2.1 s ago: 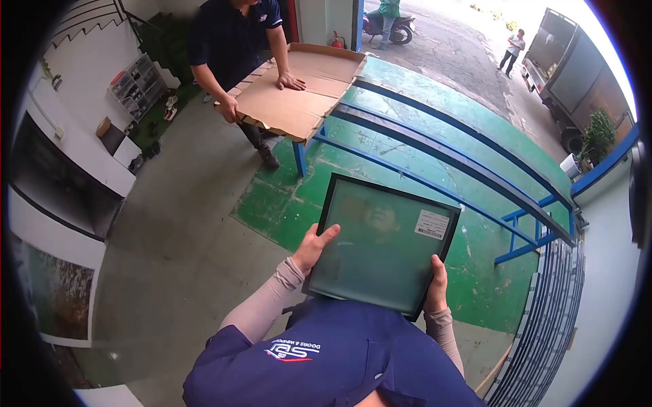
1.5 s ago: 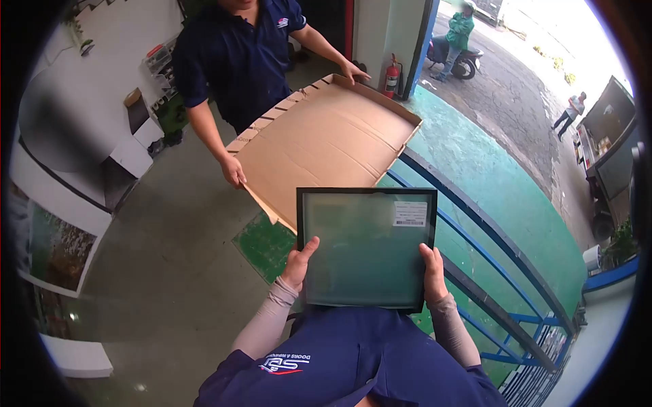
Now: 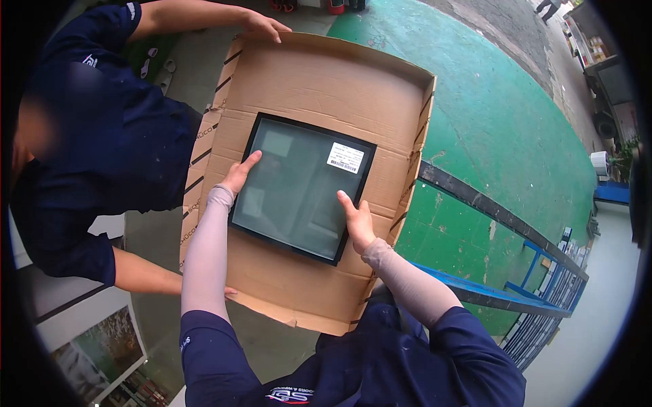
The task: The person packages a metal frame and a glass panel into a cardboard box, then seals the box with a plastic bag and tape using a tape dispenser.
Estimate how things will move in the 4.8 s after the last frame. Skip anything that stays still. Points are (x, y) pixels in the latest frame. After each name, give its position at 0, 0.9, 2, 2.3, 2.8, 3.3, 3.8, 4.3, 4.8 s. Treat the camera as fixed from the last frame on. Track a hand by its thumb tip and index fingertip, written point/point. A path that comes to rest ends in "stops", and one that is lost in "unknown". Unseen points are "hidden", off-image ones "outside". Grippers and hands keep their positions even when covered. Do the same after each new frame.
green-tinted glass panels with black edges: (302, 188) (296, 190) (298, 218) (294, 197) (279, 199) (291, 198) (300, 203) (435, 294) (449, 336)
brown printed cardboard box: (311, 183) (311, 183) (300, 211) (300, 195) (300, 183) stops
left hand: (259, 152)/(259, 167) (322, 212)/(291, 175) (294, 207)/(270, 190) (295, 205)/(272, 189) (267, 195)/(232, 182) (260, 182)/(243, 183) (264, 190)/(240, 191) (399, 365)/(378, 322) (345, 296)/(326, 257)
right hand: (340, 193)/(349, 203) (340, 218)/(362, 206) (330, 172)/(335, 161) (386, 69)/(388, 65) (327, 200)/(362, 172) (331, 208)/(324, 202) (358, 210)/(350, 201) (483, 263)/(449, 259) (473, 302)/(442, 301)

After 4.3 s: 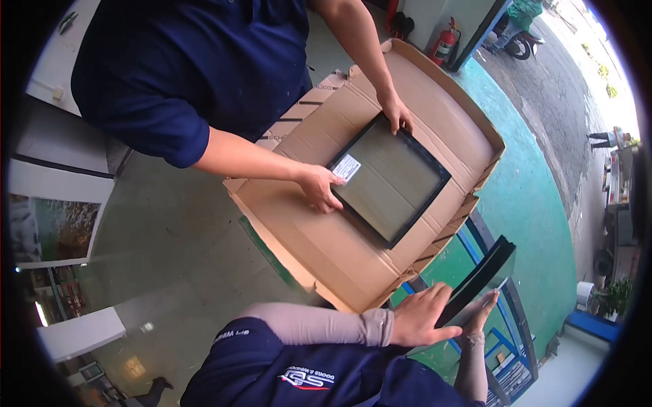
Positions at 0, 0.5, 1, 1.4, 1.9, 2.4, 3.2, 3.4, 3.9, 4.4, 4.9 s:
green-tinted glass panels with black edges: (471, 295) (444, 353) (444, 349) (441, 339) (440, 343) (434, 350) (445, 353) (454, 342) (482, 326) stops
clear glass panel with black frame: (390, 180) (390, 180) (354, 156) (389, 178) (394, 186) (389, 188) (395, 211) stops
brown printed cardboard box: (367, 183) (367, 183) (367, 183) (367, 183) (367, 183) (367, 183) (367, 183) (363, 200) (368, 189) (376, 175) (379, 177)
left hand: (457, 329)/(447, 292) (443, 259)/(437, 227) (327, 128)/(296, 117) (364, 158)/(337, 142) (377, 167)/(348, 140) (406, 180)/(387, 147) (348, 322)/(350, 311) (334, 309)/(327, 309) (344, 296)/(343, 302) stops
right hand: (496, 292)/(471, 284) (472, 328)/(450, 319) (438, 317)/(416, 317) (438, 313)/(419, 315) (435, 315)/(415, 319) (430, 321)/(411, 325) (434, 320)/(417, 326) (438, 318)/(420, 326) (449, 305)/(433, 318) stops

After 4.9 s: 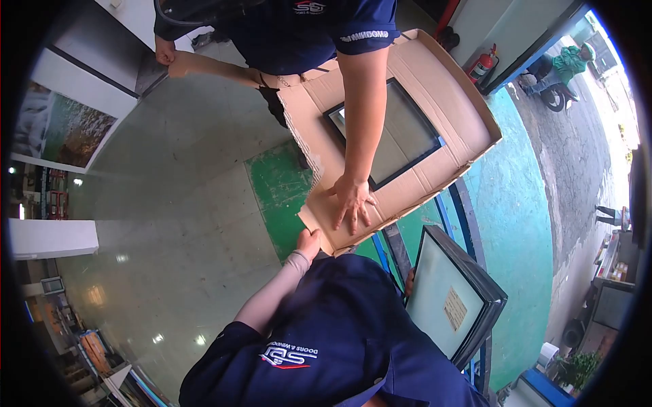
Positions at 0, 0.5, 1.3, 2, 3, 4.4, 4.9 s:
green-tinted glass panels with black edges: (452, 295) (447, 299) (436, 302) (421, 310) (388, 126) (388, 129) (362, 141)
brown printed cardboard box: (385, 140) (381, 143) (377, 142) (375, 144) (375, 144) (375, 144) (364, 144)
left hand: (320, 230)/(316, 235) (316, 217)/(310, 211) (317, 220)/(310, 212) (387, 324)/(410, 316) (383, 94)/(363, 84) (383, 101)/(367, 82) (355, 121)/(353, 116)
right hand: (425, 268)/(409, 275) (424, 272)/(408, 276) (421, 279)/(395, 277) (439, 280)/(415, 280) (420, 143)/(418, 165) (389, 167)/(408, 167) (369, 146)/(388, 123)

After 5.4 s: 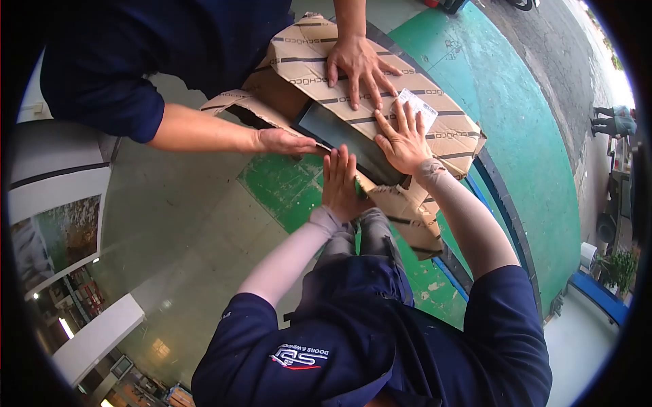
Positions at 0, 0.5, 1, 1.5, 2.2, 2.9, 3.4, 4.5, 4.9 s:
green-tinted glass panels with black edges: (344, 140) (344, 140) (344, 140) (344, 140) (344, 140) (345, 122) (361, 104) hidden hidden
brown printed cardboard box: (357, 127) (367, 118) (369, 118) (369, 120) (379, 126) (369, 138) (368, 121) stops
left hand: (380, 199)/(349, 153) (393, 167)/(383, 110) (410, 158)/(406, 119) (426, 172)/(432, 136) (429, 159)/(442, 133) (436, 164)/(448, 143) (438, 160)/(444, 126) (435, 155)/(437, 118) (439, 153)/(450, 125)
right hand: (378, 136)/(377, 111) (426, 134)/(421, 129) (428, 141)/(439, 142) (444, 177)/(441, 188) (475, 186)/(461, 184) (456, 165)/(442, 156) (480, 94)/(474, 88) (450, 88)/(458, 80) (468, 136)/(458, 143)

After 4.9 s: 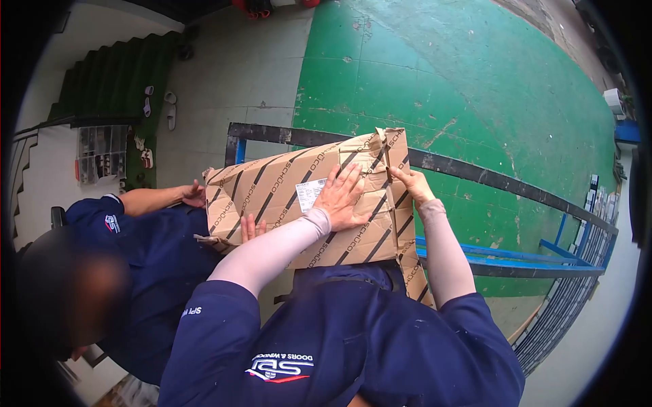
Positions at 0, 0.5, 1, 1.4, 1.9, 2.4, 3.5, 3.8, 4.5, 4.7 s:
brown printed cardboard box: (311, 201) (298, 202) (297, 200) (309, 203) (309, 203) (303, 203) (293, 194) (290, 195) (309, 206) (313, 206)
left hand: (369, 214)/(364, 177) (369, 217)/(364, 175) (364, 206)/(358, 169) (358, 197)/(356, 174) (358, 199)/(357, 174) (359, 202)/(356, 191) (342, 210)/(329, 154) (342, 207)/(325, 164) (360, 202)/(361, 168) (354, 201)/(360, 170)
right hand: (391, 169)/(393, 172) (355, 189)/(367, 167) (368, 171)/(369, 165) (380, 161)/(361, 166) (385, 174)/(364, 174) (390, 164)/(368, 163) (362, 143)/(354, 134) (322, 158)/(315, 133) (398, 186)/(393, 189) (411, 229)/(406, 232)

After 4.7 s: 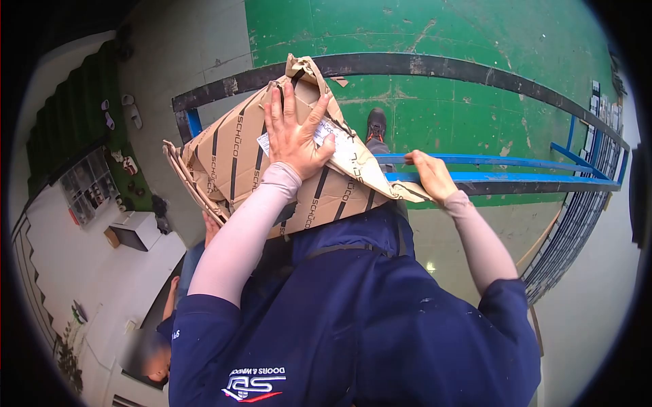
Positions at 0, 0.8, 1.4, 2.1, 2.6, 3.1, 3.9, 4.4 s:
green-tinted glass panels with black edges: hidden hidden hidden hidden (251, 231) (280, 216) (255, 233) (284, 211)
brown printed cardboard box: (285, 158) (267, 164) (242, 164) (245, 171) (249, 179) (252, 172) (233, 195) (260, 172)
left hand: (332, 138)/(329, 97) (332, 138)/(318, 94) (313, 135)/(308, 105) (323, 136)/(302, 99) (318, 132)/(295, 101) (183, 228)/(190, 222) (180, 222)/(193, 212) (183, 234)/(197, 211)
right hand: (415, 154)/(410, 158) (401, 140)/(385, 138) (314, 182)/(328, 130) (309, 184)/(328, 134) (307, 133)/(339, 107) (300, 130)/(338, 109) stops

